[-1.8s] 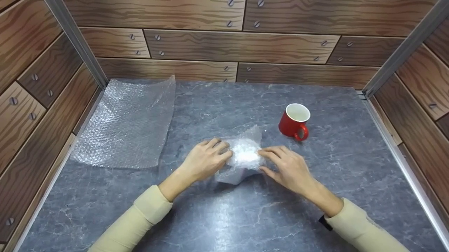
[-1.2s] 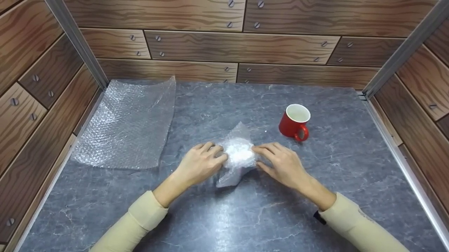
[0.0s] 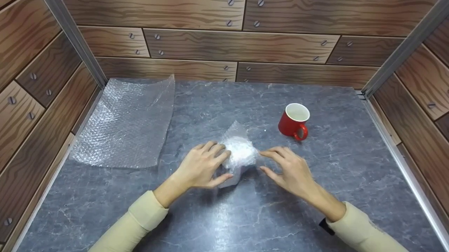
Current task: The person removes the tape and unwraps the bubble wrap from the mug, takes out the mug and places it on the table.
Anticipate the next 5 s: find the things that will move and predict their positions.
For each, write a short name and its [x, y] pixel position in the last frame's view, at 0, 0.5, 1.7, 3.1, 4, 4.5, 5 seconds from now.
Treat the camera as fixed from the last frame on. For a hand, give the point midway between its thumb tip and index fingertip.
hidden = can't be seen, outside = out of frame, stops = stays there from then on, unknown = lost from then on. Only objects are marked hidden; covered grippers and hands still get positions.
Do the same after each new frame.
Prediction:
right hand: [266, 163] [264, 167] [256, 167] [250, 169] stops

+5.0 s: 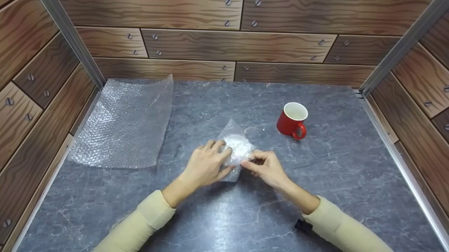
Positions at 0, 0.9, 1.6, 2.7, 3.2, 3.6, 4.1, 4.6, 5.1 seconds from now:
left hand: [238, 161] [237, 162] [237, 161] [232, 160] [229, 160] [228, 158] [228, 154] [226, 148] [224, 140]
right hand: [249, 167] [249, 166] [247, 164] [248, 163] [249, 163] [249, 162] [252, 159] stops

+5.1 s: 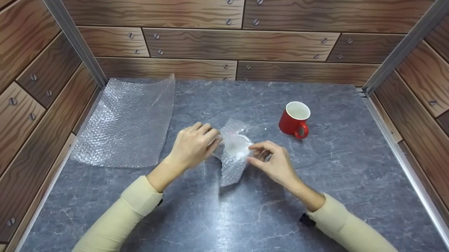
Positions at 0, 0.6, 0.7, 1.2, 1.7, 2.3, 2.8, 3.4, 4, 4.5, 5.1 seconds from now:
left hand: [226, 139] [223, 130] [222, 128] [220, 122] [219, 119] [219, 119] [219, 119] [220, 121] [218, 117] [218, 128] [227, 143]

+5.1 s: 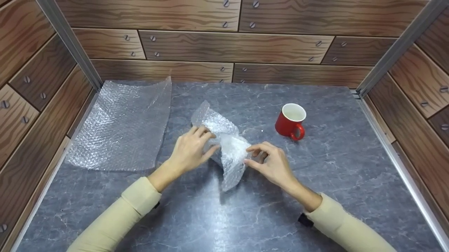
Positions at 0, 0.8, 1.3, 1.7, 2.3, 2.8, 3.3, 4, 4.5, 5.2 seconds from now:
crumpled bubble wrap sheet: [226, 146] [226, 146] [225, 146] [225, 146] [227, 146] [227, 147] [227, 146] [230, 148] [230, 149] [232, 152]
left hand: [224, 145] [229, 153] stops
right hand: [251, 160] [251, 159] [251, 158] [253, 154] [252, 149] [252, 149] [254, 150] [261, 154] [267, 159] [273, 168]

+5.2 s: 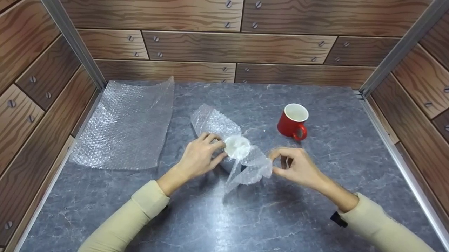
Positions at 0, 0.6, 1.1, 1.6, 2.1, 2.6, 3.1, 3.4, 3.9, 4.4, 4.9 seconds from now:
crumpled bubble wrap sheet: [234, 152] [236, 154] [237, 157] [237, 158] stops
right hand: [275, 168] [272, 175] [272, 181] [271, 185] [269, 187] [268, 189] [268, 189] [271, 188] [270, 176] [264, 160] [258, 148]

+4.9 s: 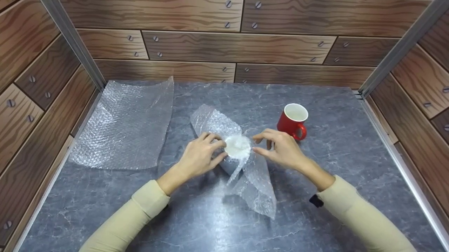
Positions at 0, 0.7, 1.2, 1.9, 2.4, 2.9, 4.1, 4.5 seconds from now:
left hand: [233, 153] [233, 153] [233, 153] [233, 153] [233, 153] [232, 152] [243, 147] [239, 148]
right hand: [258, 148] [250, 143] [251, 144] [254, 143] [254, 143] [253, 146] [251, 152] [252, 153]

